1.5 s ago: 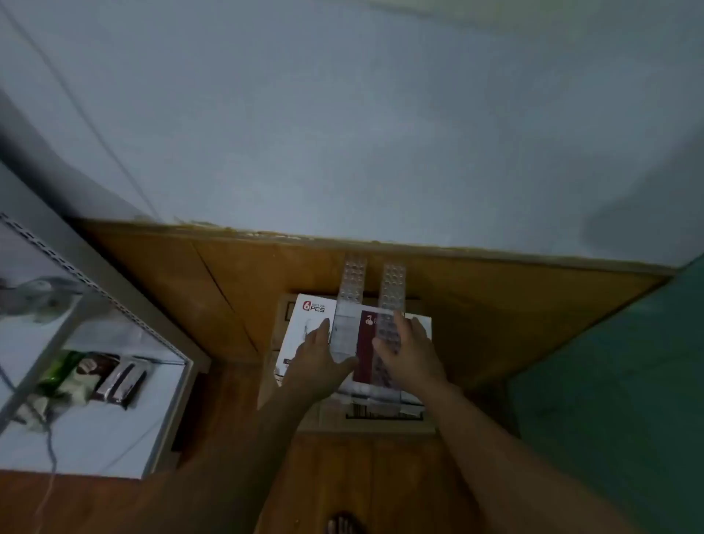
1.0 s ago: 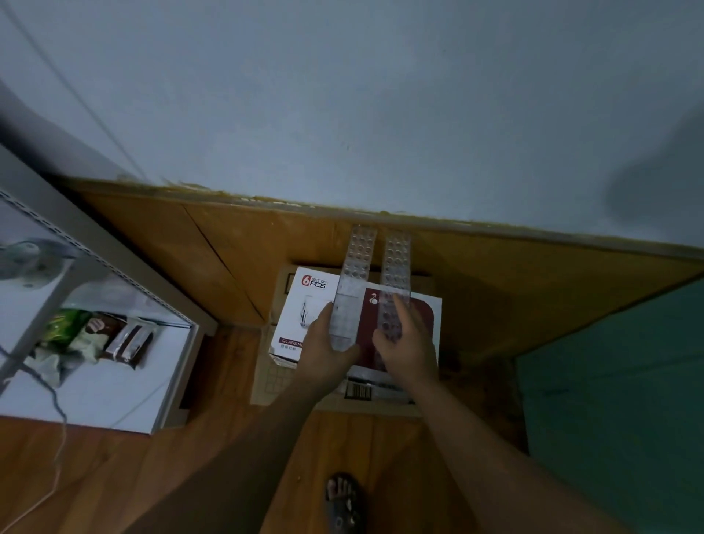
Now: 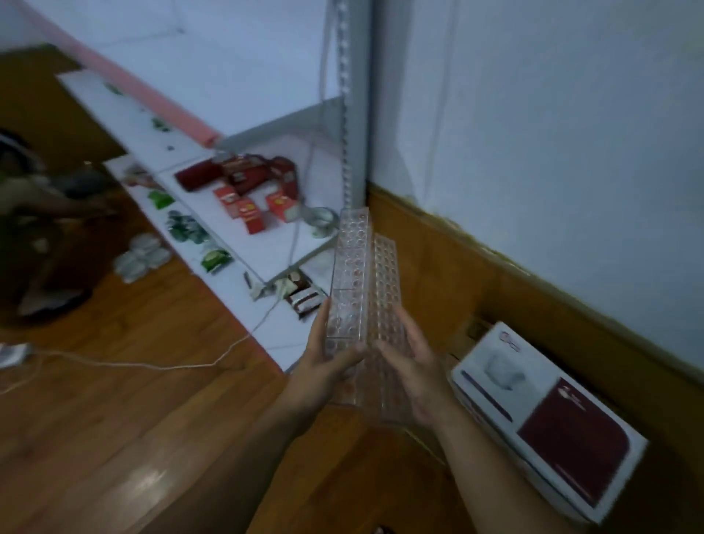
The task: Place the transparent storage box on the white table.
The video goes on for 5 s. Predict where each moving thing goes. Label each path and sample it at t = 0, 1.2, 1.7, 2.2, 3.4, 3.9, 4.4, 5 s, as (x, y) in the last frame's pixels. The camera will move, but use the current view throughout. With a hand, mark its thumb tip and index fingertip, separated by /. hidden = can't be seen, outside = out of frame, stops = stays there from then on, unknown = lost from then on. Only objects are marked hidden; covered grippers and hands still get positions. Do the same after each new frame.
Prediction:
transparent storage box: (364, 314) outside outside outside outside outside outside outside
left hand: (365, 343)/(332, 291) outside outside outside outside outside outside outside
right hand: (376, 336)/(392, 299) outside outside outside outside outside outside outside

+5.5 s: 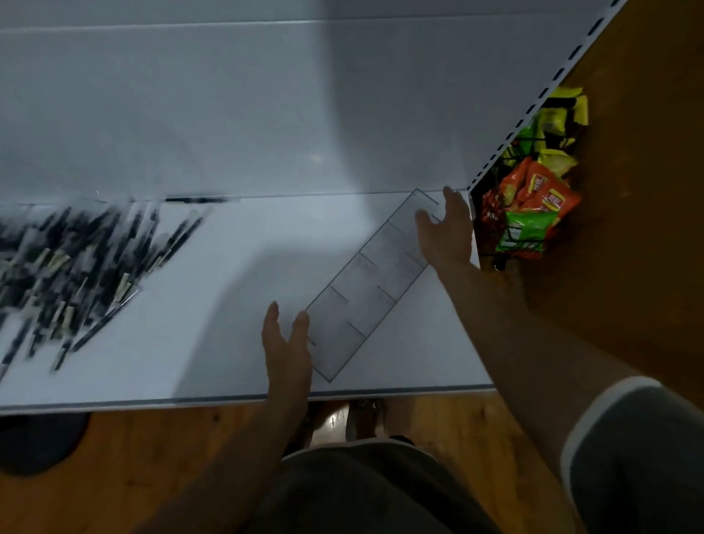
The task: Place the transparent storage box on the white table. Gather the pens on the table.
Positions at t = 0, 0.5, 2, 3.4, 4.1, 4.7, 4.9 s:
transparent storage box: (374, 284) (377, 258) (376, 263) (242, 268) stops
pile of black pens: (77, 270) (77, 270) (77, 270) (77, 270) (80, 270) (88, 271) (95, 269)
left hand: (302, 312)/(275, 298) (296, 247)/(272, 235) (270, 274)/(252, 260) outside outside outside outside
right hand: (420, 208)/(447, 187) (447, 235)/(460, 229) (438, 252)/(463, 231) outside outside outside outside

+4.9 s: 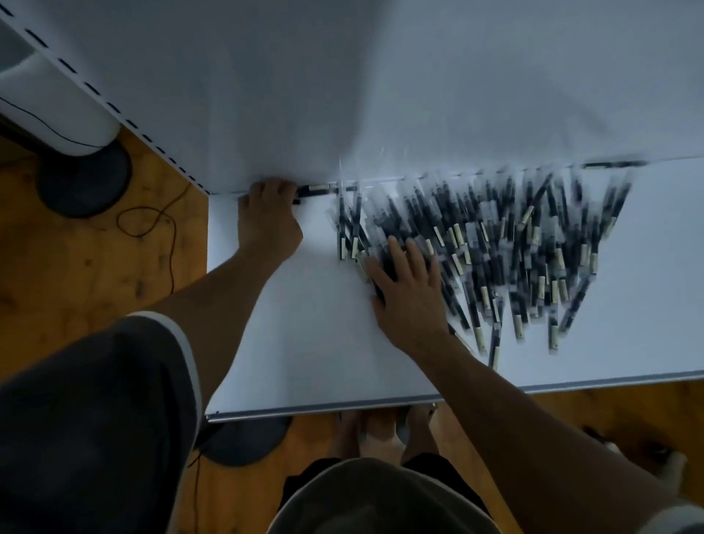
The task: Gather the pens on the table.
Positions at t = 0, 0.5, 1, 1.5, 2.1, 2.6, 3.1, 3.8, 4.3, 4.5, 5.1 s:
pile of black pens: (479, 244) (477, 247) (480, 245) (481, 243) (516, 238) (535, 237) (552, 226) (557, 233) (562, 239) (573, 239) (574, 243)
left hand: (285, 217)/(288, 186) (338, 240)/(328, 224) (390, 249)/(360, 215) (444, 267)/(414, 229) (509, 255)/(477, 219) (537, 249)/(505, 216) (572, 239)/(538, 208) (579, 239)/(547, 208) (610, 231)/(586, 194) (583, 230)/(540, 201) (598, 234)/(543, 209)
right hand: (375, 295)/(371, 259) (396, 281)/(393, 249) (422, 300)/(439, 260) (459, 292)/(492, 259) (513, 279)/(539, 246) (607, 270)/(642, 249) (623, 250)/(650, 231) (627, 247)/(653, 230) (663, 203)/(669, 184) (660, 177)/(658, 156) (662, 187)/(655, 179)

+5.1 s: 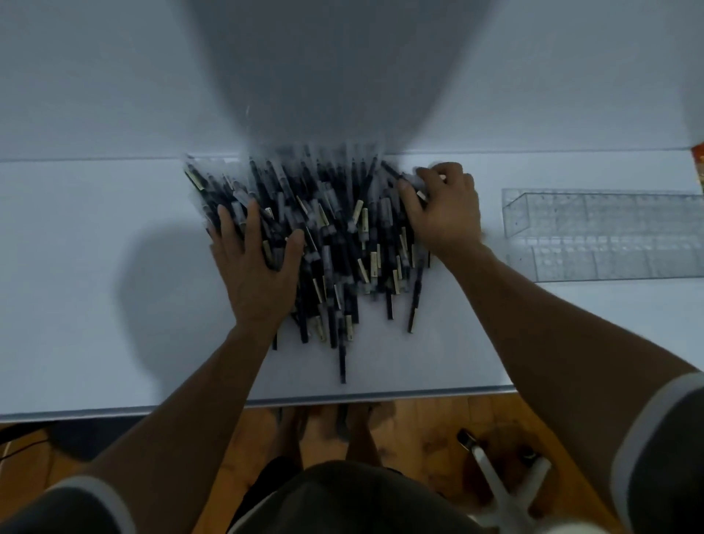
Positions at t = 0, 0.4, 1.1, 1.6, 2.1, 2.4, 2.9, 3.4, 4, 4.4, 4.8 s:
pile of black pens: (319, 242) (328, 241) (369, 236) (400, 233) (399, 231) (399, 234) (401, 234) (394, 241) stops
black pen with clear cap: hidden hidden hidden hidden hidden hidden hidden hidden (407, 248) (398, 252) (520, 283)
left hand: (297, 233)/(253, 201) (321, 237)/(280, 201) (390, 240)/(347, 202) (431, 235)/(387, 198) (431, 226)/(386, 182) (431, 228)/(382, 184) (387, 245)/(353, 199) (329, 246)/(315, 240) (318, 229)/(316, 251) (307, 240)/(306, 254) (402, 255)/(398, 274)
right hand: (403, 183)/(418, 176) (396, 214)/(395, 217) (434, 225)/(447, 202) (464, 227)/(473, 203) (463, 220)/(470, 198) (458, 222)/(477, 193) (443, 249)/(457, 221) (414, 236)/(413, 212) (413, 272)/(413, 264) (400, 292)/(400, 288) (490, 322)/(500, 317)

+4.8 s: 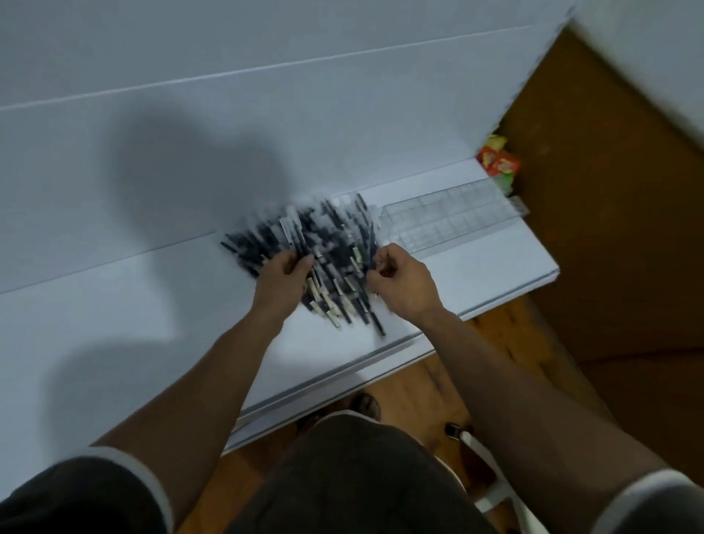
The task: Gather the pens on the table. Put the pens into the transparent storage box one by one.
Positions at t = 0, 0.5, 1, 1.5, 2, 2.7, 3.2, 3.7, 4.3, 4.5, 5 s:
black pen with clear cap: (375, 244) (450, 207) (411, 185) (402, 181) (408, 181) (465, 167) (470, 195) (472, 181) (405, 197) (396, 199) (392, 202)
black pen with clear cap: (299, 251) (376, 233) (402, 231) (405, 226) (403, 228) (404, 219) (393, 209) (387, 208) (388, 214) (383, 212) (399, 215)
black pen with clear cap: (292, 249) (366, 232) (393, 234) (398, 229) (395, 233) (397, 223) (387, 210) (381, 210) (381, 215) (375, 212) (393, 217)
left hand: (310, 254)/(312, 266) (373, 239)/(380, 246) (403, 241)/(413, 244) (407, 236)/(418, 238) (405, 241)/(412, 237) (405, 216)/(411, 220) (398, 211)/(390, 211) (391, 212)/(387, 210) (393, 216)/(390, 218) (387, 211)/(387, 209) (404, 213)/(404, 204)
right hand: (370, 272)/(374, 267) (440, 220)/(444, 221) (410, 184)/(411, 185) (402, 181)/(404, 182) (406, 180)/(407, 179) (465, 173)/(459, 180) (458, 203)/(459, 201) (462, 190)/(461, 185) (399, 194)/(397, 202) (391, 206)/(386, 205) (389, 212)/(390, 204)

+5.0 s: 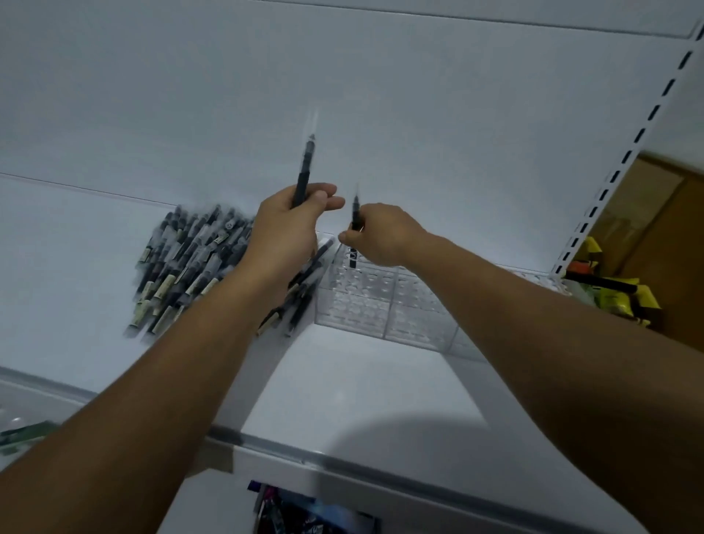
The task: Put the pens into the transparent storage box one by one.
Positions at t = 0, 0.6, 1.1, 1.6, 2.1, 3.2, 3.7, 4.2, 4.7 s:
black pen with clear cap: (304, 182) (330, 266) (390, 192) (386, 194) (374, 216) (367, 231) stops
black pen with clear cap: (299, 187) (322, 300) (350, 215) (279, 187) (321, 168) (393, 204) (379, 215) (370, 233) (344, 244)
left hand: (320, 190)/(334, 188) (351, 300)/(364, 331) (386, 222)/(401, 219) (322, 193)/(328, 198) (318, 164)/(339, 194) (352, 244)/(345, 232) (352, 243)/(347, 234) (344, 222)/(345, 217) (175, 260)/(172, 246)
right hand: (339, 231)/(356, 235) (338, 282)/(315, 296) (389, 183)/(375, 197) (389, 172)/(391, 186) (370, 199)/(379, 211) (408, 187)/(412, 198) (386, 201)/(393, 210) (384, 221)/(398, 237) (240, 295)/(269, 327)

